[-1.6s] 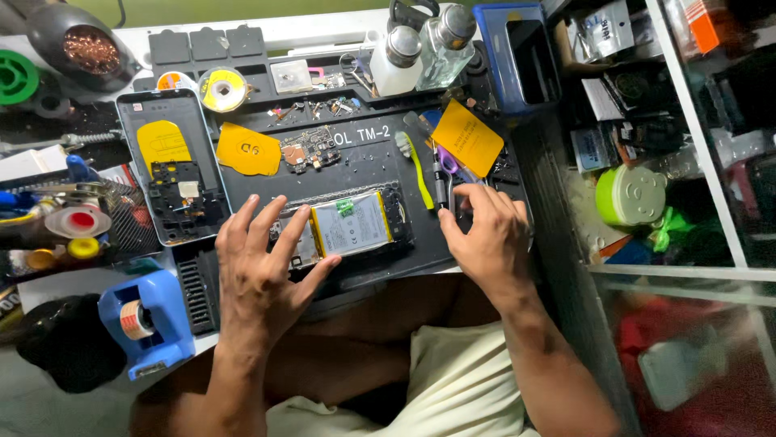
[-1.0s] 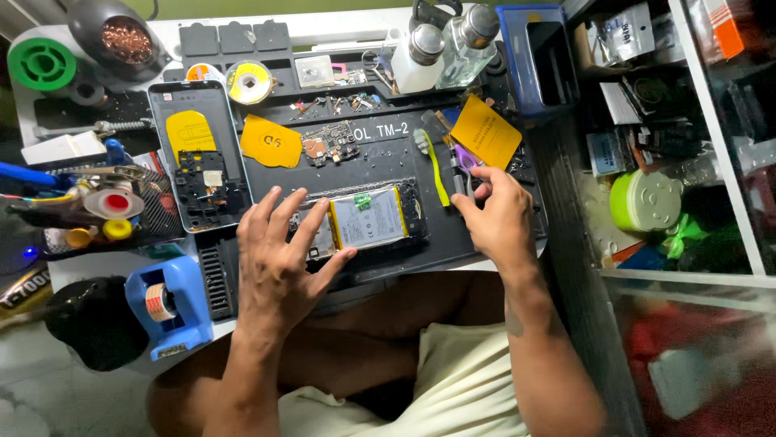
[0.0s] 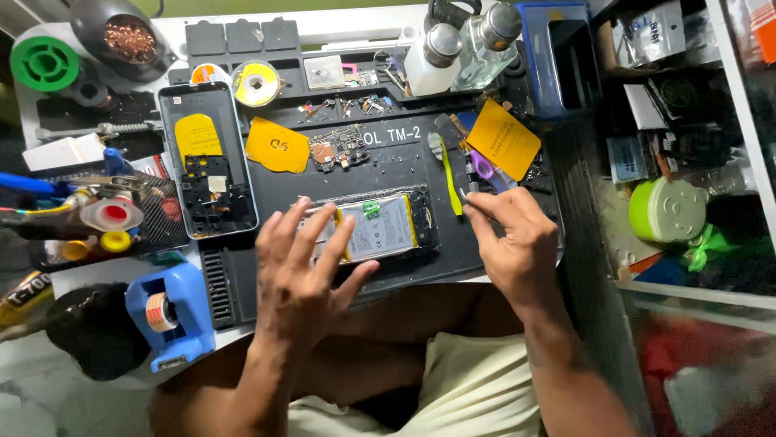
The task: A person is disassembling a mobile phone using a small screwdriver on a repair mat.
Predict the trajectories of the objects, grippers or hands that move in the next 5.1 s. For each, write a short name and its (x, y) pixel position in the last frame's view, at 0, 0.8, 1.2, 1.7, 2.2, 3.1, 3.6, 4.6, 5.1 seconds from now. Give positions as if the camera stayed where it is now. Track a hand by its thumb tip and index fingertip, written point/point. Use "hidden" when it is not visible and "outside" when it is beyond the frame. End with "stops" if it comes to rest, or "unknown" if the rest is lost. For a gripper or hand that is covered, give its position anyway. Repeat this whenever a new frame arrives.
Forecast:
small black and silver screwdriver: (472, 177) (472, 177) (472, 177) (472, 177) (472, 177) (472, 177) (503, 184) (499, 165) (489, 175)
thin metal pry tool: (463, 195) (426, 194) (424, 191) (427, 190) (495, 173) hidden hidden hidden hidden
left hand: (375, 260)/(352, 220) (415, 258)/(408, 217) (413, 256)/(409, 217) (412, 260)/(408, 219) (411, 264)/(407, 220) (403, 268)/(391, 218) (406, 265)/(389, 219) (405, 266)/(388, 219) (407, 265)/(395, 215)
right hand: (469, 206)/(466, 198) (438, 198)/(432, 191) (436, 194)/(429, 187) (434, 195)/(429, 191) (500, 184)/(492, 164) (467, 219)/(484, 217) (520, 190)/(523, 189) (476, 165)/(470, 167) (461, 186)/(464, 168)

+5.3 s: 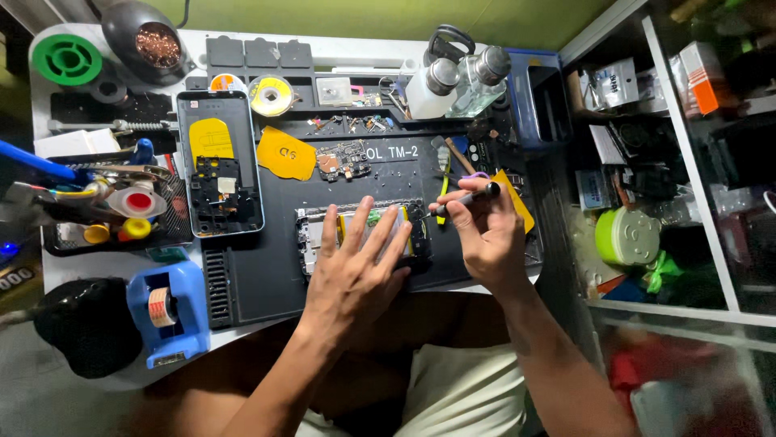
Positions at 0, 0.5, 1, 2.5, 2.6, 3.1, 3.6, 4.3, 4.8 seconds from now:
small black and silver screwdriver: (467, 198) (454, 193) (448, 192) (441, 199) (435, 201) (432, 201) (433, 202) (453, 195) (444, 191)
left hand: (407, 271)/(408, 226) (423, 272)/(416, 226) (419, 270)/(416, 222) (421, 280)/(416, 227) stops
right hand: (454, 203)/(459, 183) (440, 200)/(466, 165) (432, 199)/(454, 165) (434, 186)/(448, 193) (436, 188)/(430, 177) (439, 183)/(411, 164) (443, 186)/(413, 158) (422, 196)/(450, 160) (432, 196)/(466, 143)

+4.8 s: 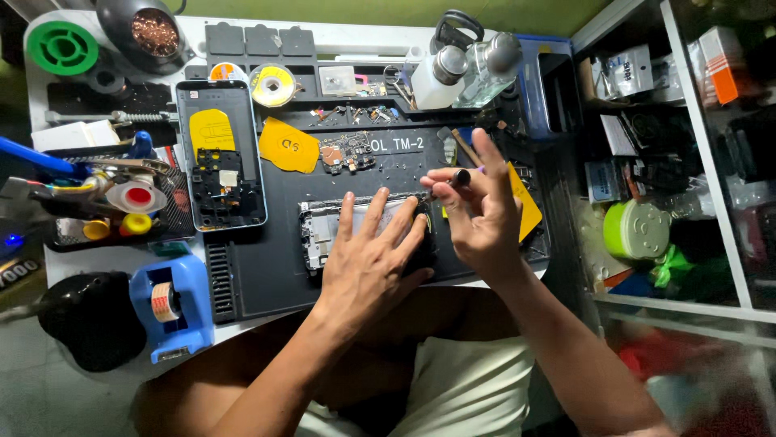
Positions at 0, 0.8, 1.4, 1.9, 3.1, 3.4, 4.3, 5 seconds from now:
small black and silver screwdriver: (451, 183) (461, 190) (459, 186) (449, 190) (438, 194) stops
right hand: (439, 188)/(475, 133) (453, 194)/(468, 146) (447, 182)/(472, 157) (441, 177)/(446, 171) (436, 177)/(423, 152) (429, 180)/(433, 151) (440, 187)/(418, 124) (449, 175)/(430, 150)

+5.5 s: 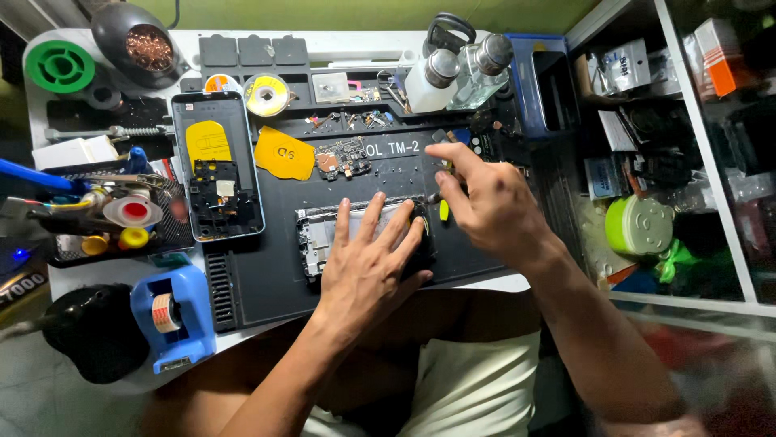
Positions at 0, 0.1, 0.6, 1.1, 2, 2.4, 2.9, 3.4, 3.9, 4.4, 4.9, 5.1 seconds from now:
right hand: (442, 178)/(426, 155) (437, 191)/(418, 149) (439, 184)/(430, 163) (441, 173)/(431, 175) (435, 173)/(422, 163) (439, 174)/(427, 159) (436, 173)/(421, 171) (438, 189)/(415, 153) (441, 201)/(409, 159) (432, 186)/(437, 168) (429, 193)/(425, 176) (438, 180)/(430, 179)

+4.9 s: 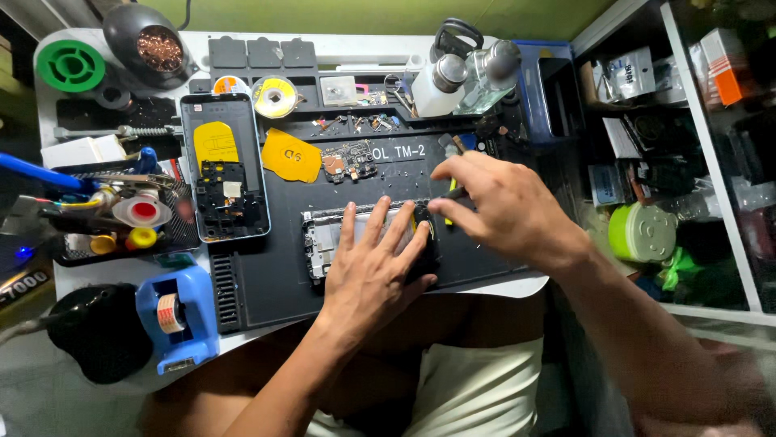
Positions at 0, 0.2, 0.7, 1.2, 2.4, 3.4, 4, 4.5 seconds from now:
right hand: (437, 199)/(433, 182) (446, 187)/(437, 184) (444, 206)/(419, 180) (440, 197)/(418, 179) (447, 189)/(430, 178) (445, 205)/(414, 168) (455, 184)/(446, 170) (451, 190)/(434, 170)

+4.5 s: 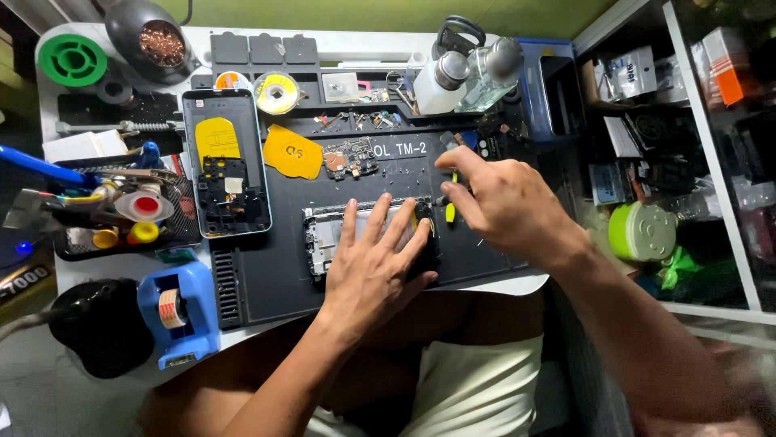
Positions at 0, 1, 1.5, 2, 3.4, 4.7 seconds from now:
small black and silver screwdriver: (445, 199) (457, 194) (457, 188) (453, 182) (465, 180) (442, 191)
left hand: (435, 277)/(426, 226) (434, 276)/(426, 225) (433, 274)/(426, 223) (431, 266)/(425, 216) stops
right hand: (452, 187)/(436, 167) (452, 198)/(449, 170) (440, 191)/(449, 169) (452, 187)/(468, 166) (470, 190)/(486, 158) (449, 203)/(452, 197)

